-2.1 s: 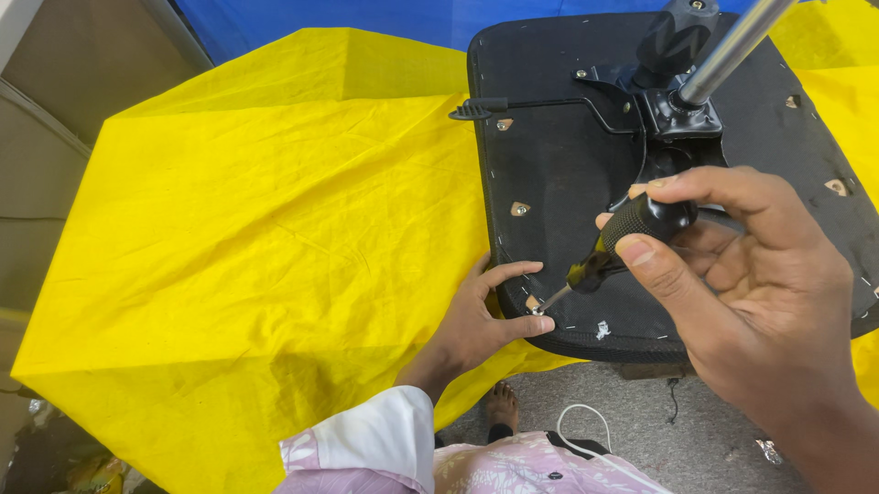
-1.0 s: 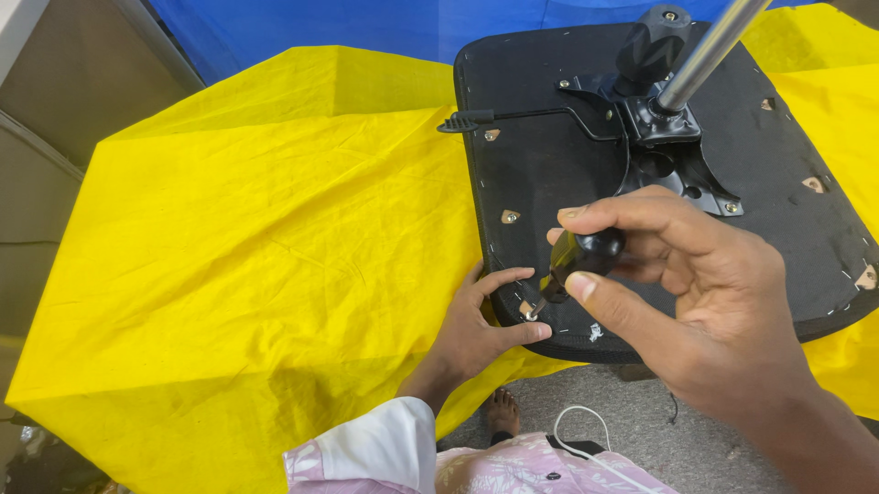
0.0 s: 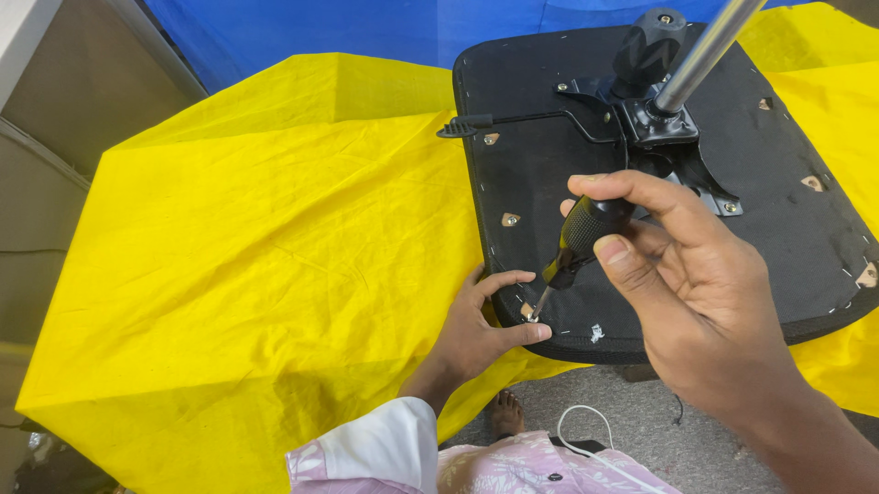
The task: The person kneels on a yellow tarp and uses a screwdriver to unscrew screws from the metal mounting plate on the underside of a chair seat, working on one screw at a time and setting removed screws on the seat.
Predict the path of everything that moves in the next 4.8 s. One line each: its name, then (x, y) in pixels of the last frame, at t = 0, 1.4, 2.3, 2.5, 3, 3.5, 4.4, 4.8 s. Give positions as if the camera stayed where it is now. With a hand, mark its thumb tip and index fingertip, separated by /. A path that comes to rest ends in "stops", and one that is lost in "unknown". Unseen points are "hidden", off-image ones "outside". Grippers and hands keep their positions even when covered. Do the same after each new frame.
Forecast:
black-handled screwdriver: (580, 240) (571, 250) (573, 264) (576, 250) (564, 264) (579, 243) (563, 257) (567, 262)
right hand: (606, 250)/(590, 194) (582, 270)/(578, 213) (579, 287)/(573, 236) (582, 277)/(579, 211) (569, 280)/(564, 246) (575, 263)/(581, 224) (553, 281)/(544, 238) (559, 285)/(554, 247)

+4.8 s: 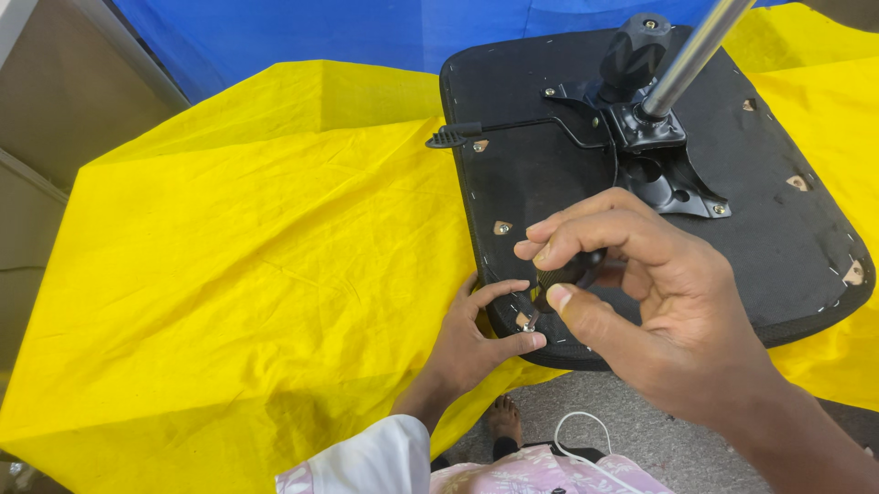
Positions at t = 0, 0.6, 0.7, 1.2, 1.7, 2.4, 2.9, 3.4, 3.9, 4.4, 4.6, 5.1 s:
black-handled screwdriver: (560, 274) (567, 258) (574, 258) (587, 257) (588, 282) (589, 275) (572, 254) (575, 244) (552, 255) (543, 259) (534, 268) (542, 279)
small silver screw: (529, 327) (530, 324) (531, 323) (535, 321) (537, 323) (525, 323) (514, 315) (507, 309) (505, 299) (498, 300) (499, 304) (511, 312)
right hand: (553, 297)/(547, 261) (571, 269)/(558, 223) (583, 271)/(556, 222) (580, 276)/(577, 217) (578, 307)/(576, 259) (576, 298)/(583, 256) (576, 284)/(584, 239) (590, 267)/(595, 198) (553, 290)/(560, 236) (543, 287)/(542, 242) (550, 300)/(536, 236) (547, 302)/(538, 253)

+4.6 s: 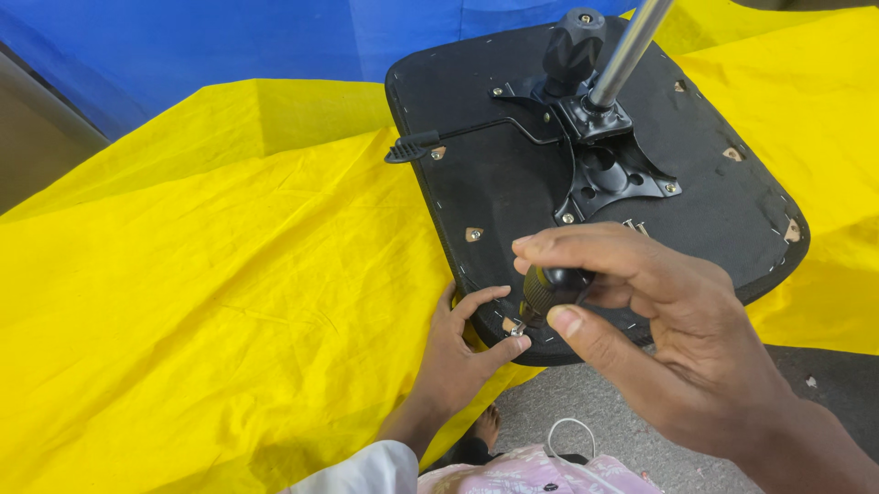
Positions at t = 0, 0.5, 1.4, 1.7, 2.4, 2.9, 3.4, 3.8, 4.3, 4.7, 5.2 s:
black-handled screwdriver: (547, 290) (555, 299) (579, 274) (574, 278) (603, 295) (613, 308) (605, 280) (589, 272) (576, 263) (581, 283) (564, 277)
small silver screw: (516, 331) (529, 337) (543, 336) (550, 337) (584, 337) (585, 337) (561, 325) (541, 328) (527, 327) stops
right hand: (566, 319)/(545, 257) (562, 321)/(548, 274) (585, 310)/(597, 272) (582, 316)/(580, 281) (612, 323)/(595, 265) (599, 339)/(602, 283) (592, 310)/(595, 261) (602, 304)/(598, 254) (591, 297)/(578, 216) (575, 317)/(572, 271) (580, 306)/(566, 257)

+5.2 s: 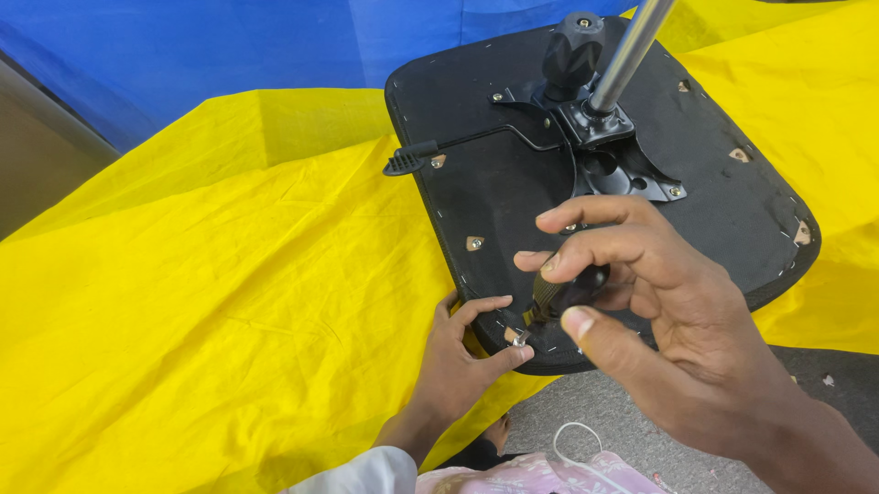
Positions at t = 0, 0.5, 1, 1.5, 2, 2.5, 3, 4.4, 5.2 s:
black-handled screwdriver: (559, 292) (554, 289) (568, 294) (570, 288) (571, 269) (564, 267) (579, 277) (581, 274) (565, 259)
right hand: (576, 321)/(560, 272) (572, 312)/(556, 253) (561, 322)/(557, 261) (591, 320)/(581, 256) (598, 296)/(582, 236) (588, 296)/(572, 220) (595, 308)/(590, 271) (601, 304)/(587, 245) (577, 290)/(567, 205)

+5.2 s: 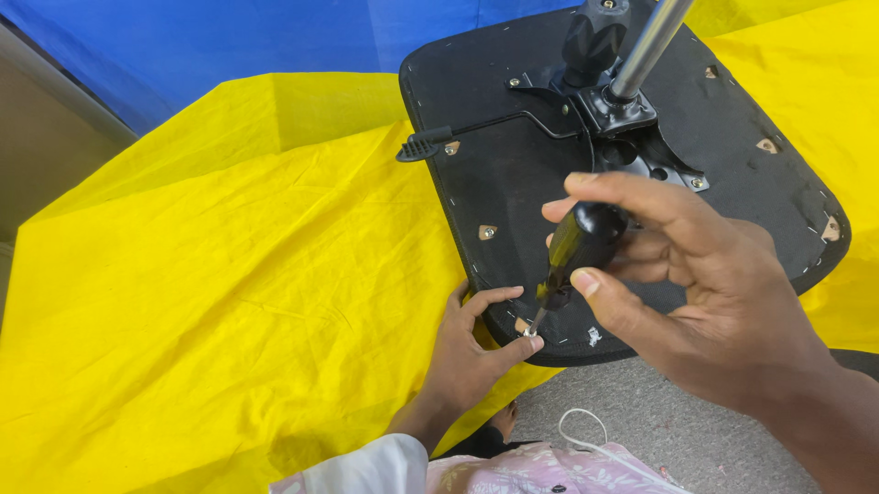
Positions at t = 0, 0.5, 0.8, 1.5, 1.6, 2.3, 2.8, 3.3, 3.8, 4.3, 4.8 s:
black-handled screwdriver: (575, 250) (569, 276) (583, 270) (579, 276) (583, 269) (592, 275) (587, 275) (589, 264) (581, 272) (597, 270) (599, 266)
right hand: (588, 282)/(579, 193) (583, 308)/(563, 257) (603, 293)/(577, 242) (589, 319)/(569, 252) (585, 298)/(575, 244) (594, 317)/(590, 273) (611, 305)/(599, 251) (602, 297)/(589, 208) (603, 307)/(586, 249) (589, 307)/(600, 232) (600, 304)/(606, 257)

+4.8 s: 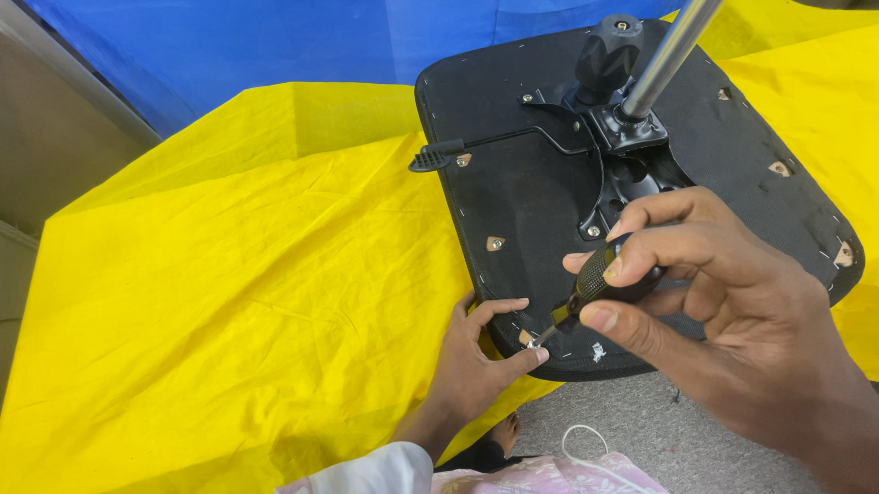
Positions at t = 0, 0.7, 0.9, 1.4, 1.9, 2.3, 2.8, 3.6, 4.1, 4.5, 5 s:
right hand: (604, 316)/(611, 270) (611, 303)/(611, 251) (608, 317)/(587, 239) (593, 306)/(591, 259) (613, 310)/(621, 271) (619, 303)/(611, 248) (616, 302)/(604, 217) (633, 310)/(624, 229) (622, 297)/(595, 228) (622, 297)/(623, 250) (613, 308)/(614, 258)

